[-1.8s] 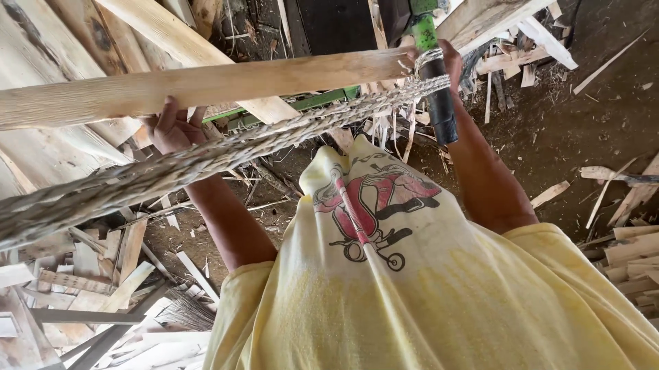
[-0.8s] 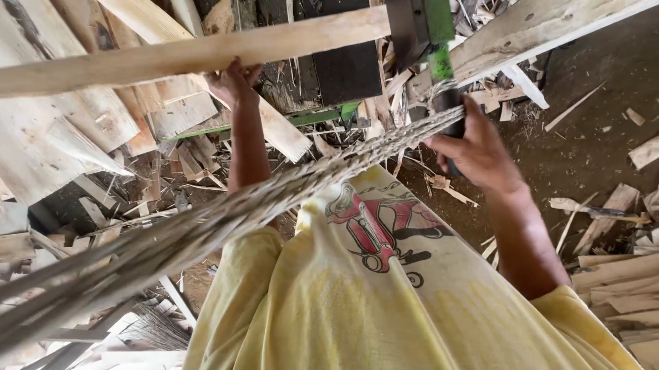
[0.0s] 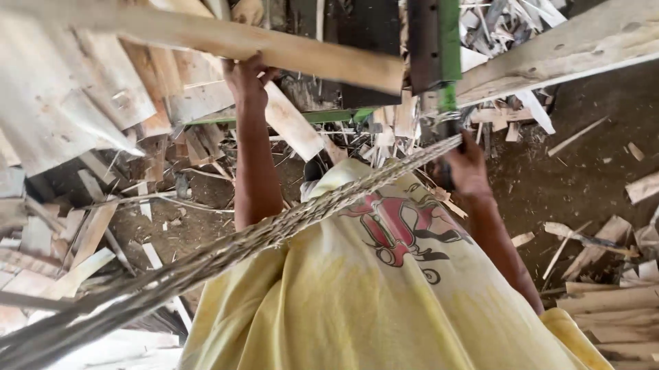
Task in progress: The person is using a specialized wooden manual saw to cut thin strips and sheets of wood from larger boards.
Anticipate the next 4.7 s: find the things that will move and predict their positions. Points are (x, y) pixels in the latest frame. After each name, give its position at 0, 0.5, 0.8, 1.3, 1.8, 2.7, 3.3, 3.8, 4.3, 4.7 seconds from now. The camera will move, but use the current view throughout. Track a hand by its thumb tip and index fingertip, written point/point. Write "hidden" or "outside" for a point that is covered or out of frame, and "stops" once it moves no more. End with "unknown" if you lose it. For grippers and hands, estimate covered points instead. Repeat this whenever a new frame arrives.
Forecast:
long pale wood strip: (206, 37) (248, 25) (234, 11) (319, 87) (275, 48) (178, 62) (31, 323) hidden hidden hidden
long tan wood strip: (283, 115) (283, 115) outside (285, 90) (239, 41) (151, 23) (24, 317) hidden hidden hidden
green cutter blade lever with black handle: (445, 41) outside stops
left hand: (256, 56)/(238, 42) (268, 87)/(261, 81) (268, 102)/(266, 107) (291, 102)/(285, 93) (298, 99)/(300, 101) (265, 120)/(259, 110) (63, 321)/(65, 314) (124, 260)/(130, 259) (269, 249)/(276, 247) (247, 224)/(249, 222)
right hand: (442, 153)/(443, 137) (361, 160)/(362, 154) (359, 153)/(363, 150) (357, 132)/(360, 118) (324, 142)/(339, 92) (301, 142)/(292, 122) (253, 199)/(248, 197) (223, 174)/(216, 160) (159, 85)/(163, 76) (155, 109)/(156, 82)

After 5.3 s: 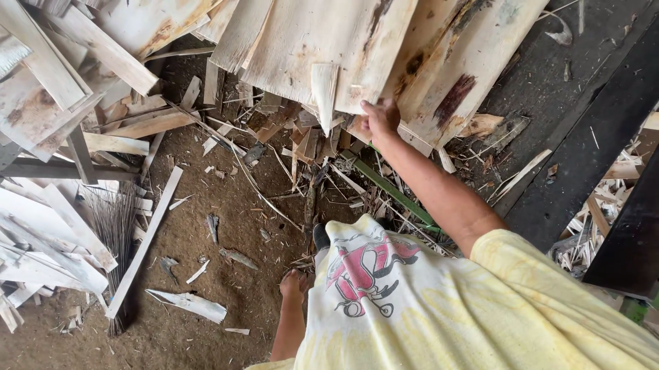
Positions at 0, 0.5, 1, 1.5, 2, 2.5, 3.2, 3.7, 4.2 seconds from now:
wide veneer sheet with split edge: (319, 41) (357, 78) (345, 79) (372, 74) (394, 79) (539, 160) (508, 95) (412, 87) (422, 91)
left hand: (294, 268)/(294, 267) (299, 215)/(314, 209) (299, 178)/(299, 181) (258, 197)/(283, 193) (320, 171)/(326, 164) (528, 210)/(524, 171) (641, 112)/(612, 114) (337, 115)/(335, 89) (396, 216)/(400, 212)
right hand: (363, 100)/(373, 105) (406, 163)/(408, 149) (393, 163)/(393, 158) (434, 197)/(429, 187) (437, 222)/(445, 223) (470, 268)/(474, 259) (485, 222)/(488, 214) (404, 207)/(411, 205) (453, 224)/(477, 219)

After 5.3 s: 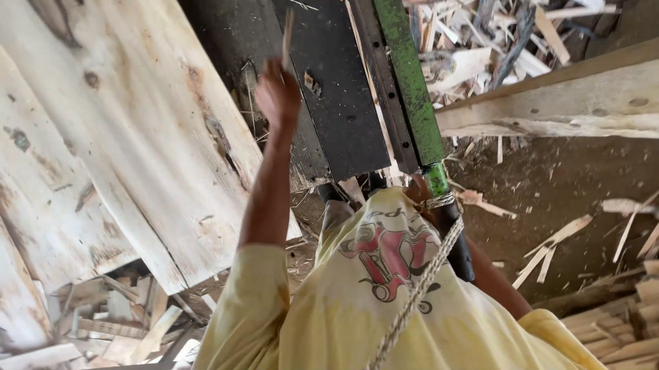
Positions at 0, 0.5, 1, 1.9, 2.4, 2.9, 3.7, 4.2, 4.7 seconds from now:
small pointed wood scrap: (287, 39) (291, 76) (294, 104) stops
narrow veneer piece with dark knot: (453, 68) (453, 68) (453, 68) (453, 68) (453, 68) (453, 68) (434, 42) outside outside
right hand: (419, 157)/(422, 157) (429, 170)/(421, 166) (408, 166)/(410, 162) (405, 128)/(402, 124) (397, 93)/(402, 81) (403, 89)/(411, 77) (408, 71)/(409, 73) (428, 59)/(434, 44) (455, 62)/(460, 38)

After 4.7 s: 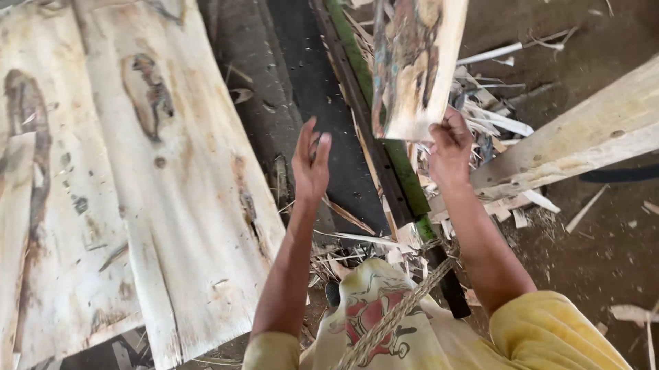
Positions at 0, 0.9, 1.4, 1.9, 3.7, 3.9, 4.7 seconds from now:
green cutter blade lever with black handle: (376, 123) (442, 139) (436, 135) (427, 135) (436, 147) (438, 139) (448, 134)
narrow veneer piece with dark knot: (417, 57) (368, 148) (372, 145) (370, 145) hidden hidden (323, 133)
left hand: (324, 137)/(312, 121) (375, 189)/(361, 174) (358, 153)/(341, 141) (345, 122)/(343, 128) unknown
right hand: (434, 126)/(434, 111) (476, 243)/(465, 210) (448, 267)/(473, 213) (448, 269)/(466, 215) (444, 252)/(458, 230) (450, 250)/(461, 231) (451, 232)/(468, 212)

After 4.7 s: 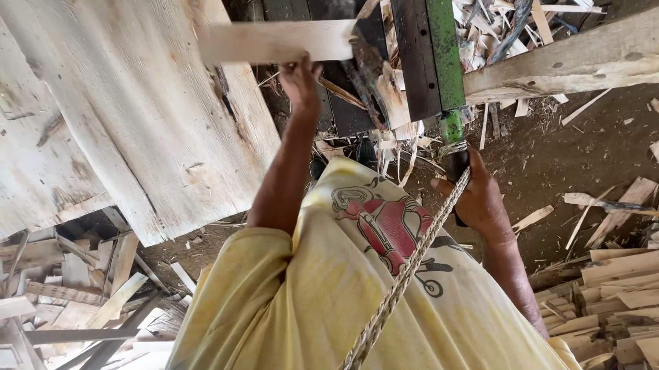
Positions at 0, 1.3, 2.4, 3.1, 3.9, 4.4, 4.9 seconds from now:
green cutter blade lever with black handle: (440, 51) (439, 58) (412, 56) (421, 33) (428, 30) (455, 19) (408, 30)
narrow veneer piece with dark knot: (278, 42) (319, 63) (324, 37) (321, 20) (313, 24) (330, 9) (318, 17)
left hand: (304, 54)/(300, 51) (289, 52)/(290, 73) (304, 42)/(297, 48) (302, 71)/(286, 62) (266, 47)/(266, 34) (282, 12)/(280, 4) (280, 48)/(284, 47)
right hand: (434, 181)/(454, 157) (435, 182)/(453, 156) (410, 168)/(418, 156) (422, 172)/(437, 154) (430, 168)/(447, 144) (466, 158)/(475, 134) (421, 165)/(429, 150)

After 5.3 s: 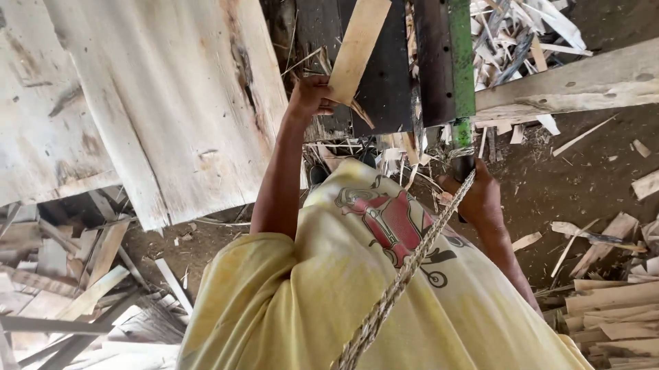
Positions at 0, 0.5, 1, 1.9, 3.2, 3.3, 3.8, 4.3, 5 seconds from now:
green cutter blade lever with black handle: (458, 57) (481, 6) outside outside hidden hidden hidden hidden hidden
left hand: (331, 88)/(335, 81) (347, 100)/(348, 94) outside (283, 201)/(279, 192) outside/(0, 268) outside outside outside (47, 294)/(49, 295)
right hand: (441, 180)/(459, 169) (445, 177)/(458, 169) (461, 161)/(482, 153) (443, 132)/(457, 119) (33, 293)/(34, 281) (8, 290)/(13, 276) outside outside outside

